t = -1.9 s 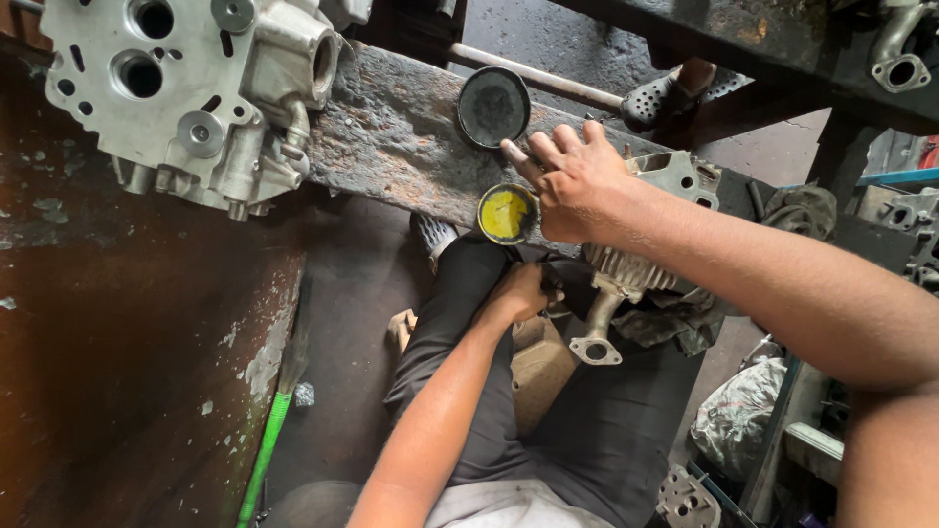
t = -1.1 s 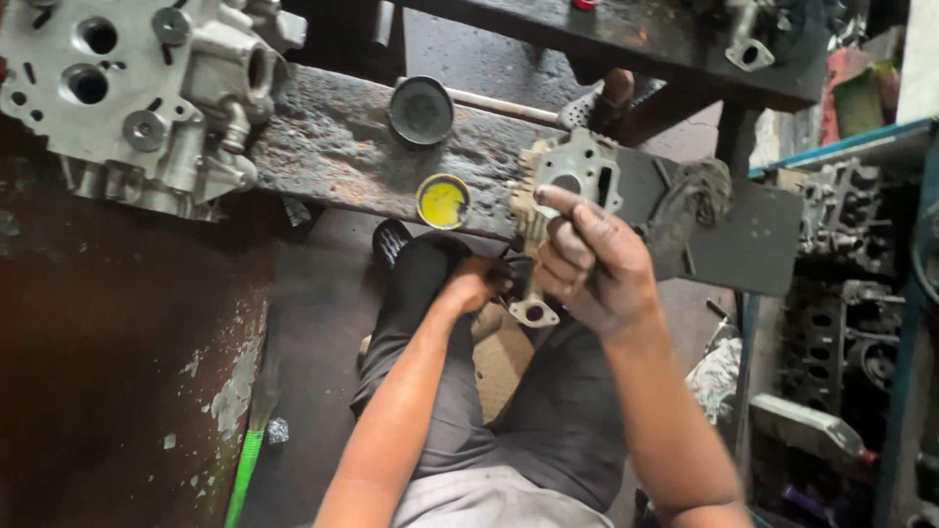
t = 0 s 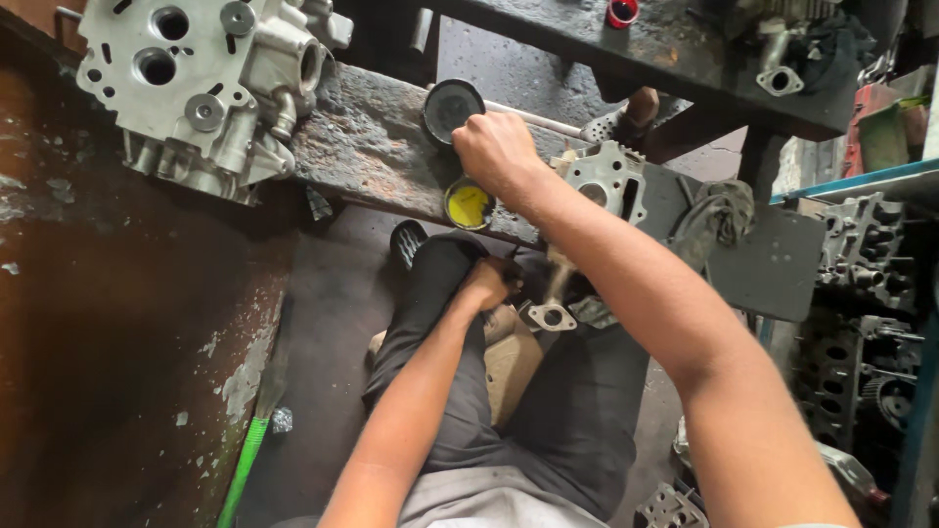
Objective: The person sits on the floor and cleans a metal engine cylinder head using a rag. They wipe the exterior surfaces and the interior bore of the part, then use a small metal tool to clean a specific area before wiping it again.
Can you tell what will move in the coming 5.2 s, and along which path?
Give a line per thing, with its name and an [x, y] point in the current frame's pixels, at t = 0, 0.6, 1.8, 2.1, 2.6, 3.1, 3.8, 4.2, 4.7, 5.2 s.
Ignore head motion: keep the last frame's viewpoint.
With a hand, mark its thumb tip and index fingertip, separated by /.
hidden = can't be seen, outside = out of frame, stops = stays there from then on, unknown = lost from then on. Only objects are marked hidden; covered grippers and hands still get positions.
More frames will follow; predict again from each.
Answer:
round black tin: [452, 111] outside hidden hidden hidden hidden hidden hidden hidden hidden
metal engine valve: hidden hidden [586, 451] [631, 513] [642, 501] [619, 488] [620, 469] [613, 469] [600, 451] [603, 445]
left hand: [518, 285]/[520, 273] [517, 281]/[514, 272] [578, 439]/[573, 409] outside/[634, 507] [647, 518]/[667, 506] [642, 505]/[624, 482] [624, 473]/[633, 459] [636, 479]/[619, 463] [597, 450]/[613, 439] [599, 445]/[602, 427]
right hand: [466, 148]/[472, 153] outside [643, 490]/[636, 443] [632, 523]/[652, 495] [642, 504]/[653, 479] [625, 496]/[640, 475] [623, 482]/[632, 455] [617, 479]/[630, 456] [611, 463]/[616, 436] [608, 460]/[614, 431]

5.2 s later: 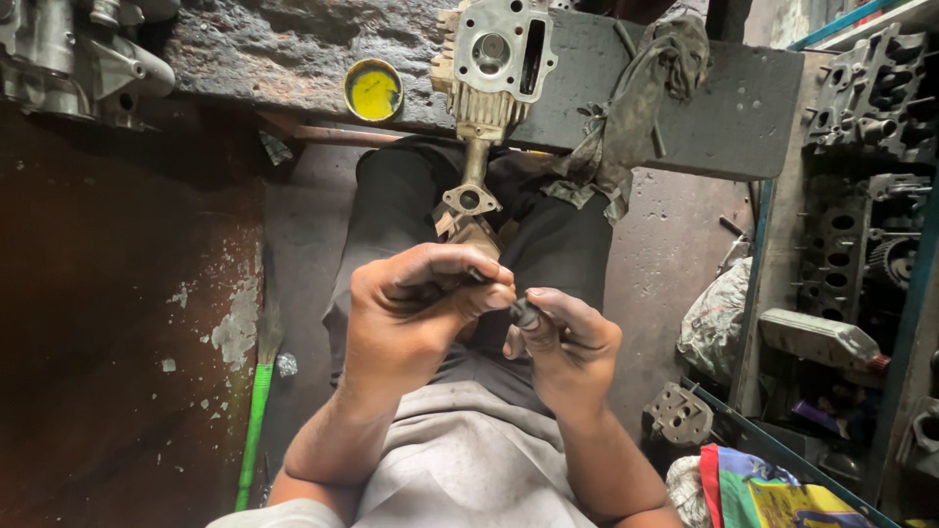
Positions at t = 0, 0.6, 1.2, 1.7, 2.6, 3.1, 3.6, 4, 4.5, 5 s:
small finned cylinder head with intake pipe: [496, 66] [496, 66] [496, 66] [496, 66] [496, 66] [496, 83] [498, 85] [496, 83] [495, 92] [496, 77]
metal engine valve: [509, 302] [493, 274] [498, 256] [482, 247] [558, 82] [501, 69] [502, 68] hidden hidden hidden
dirty grey rag: [634, 114] [644, 102] [637, 104] [638, 94] stops
thin grey rubber hose: [646, 91] [646, 91] [646, 91] [646, 91] [646, 91] [646, 91] [646, 91] [646, 91] [640, 99] [670, 152]
left hand: [492, 294]/[490, 273] [480, 267]/[477, 239] [481, 247]/[480, 218] [484, 252]/[452, 237] [457, 175]/[428, 155] [480, 199]/[477, 196] [484, 195]/[483, 196] [485, 195]/[489, 202] [477, 205]/[475, 207] [450, 183]/[411, 159]
right hand: [527, 325]/[532, 293] [606, 164]/[631, 111] [602, 186]/[622, 147] [572, 294]/[545, 217] [539, 98]/[570, 76] [504, 81]/[515, 64] [502, 83]/[511, 53] [519, 123]/[499, 89] [647, 147]/[674, 131] [681, 182]/[682, 190]

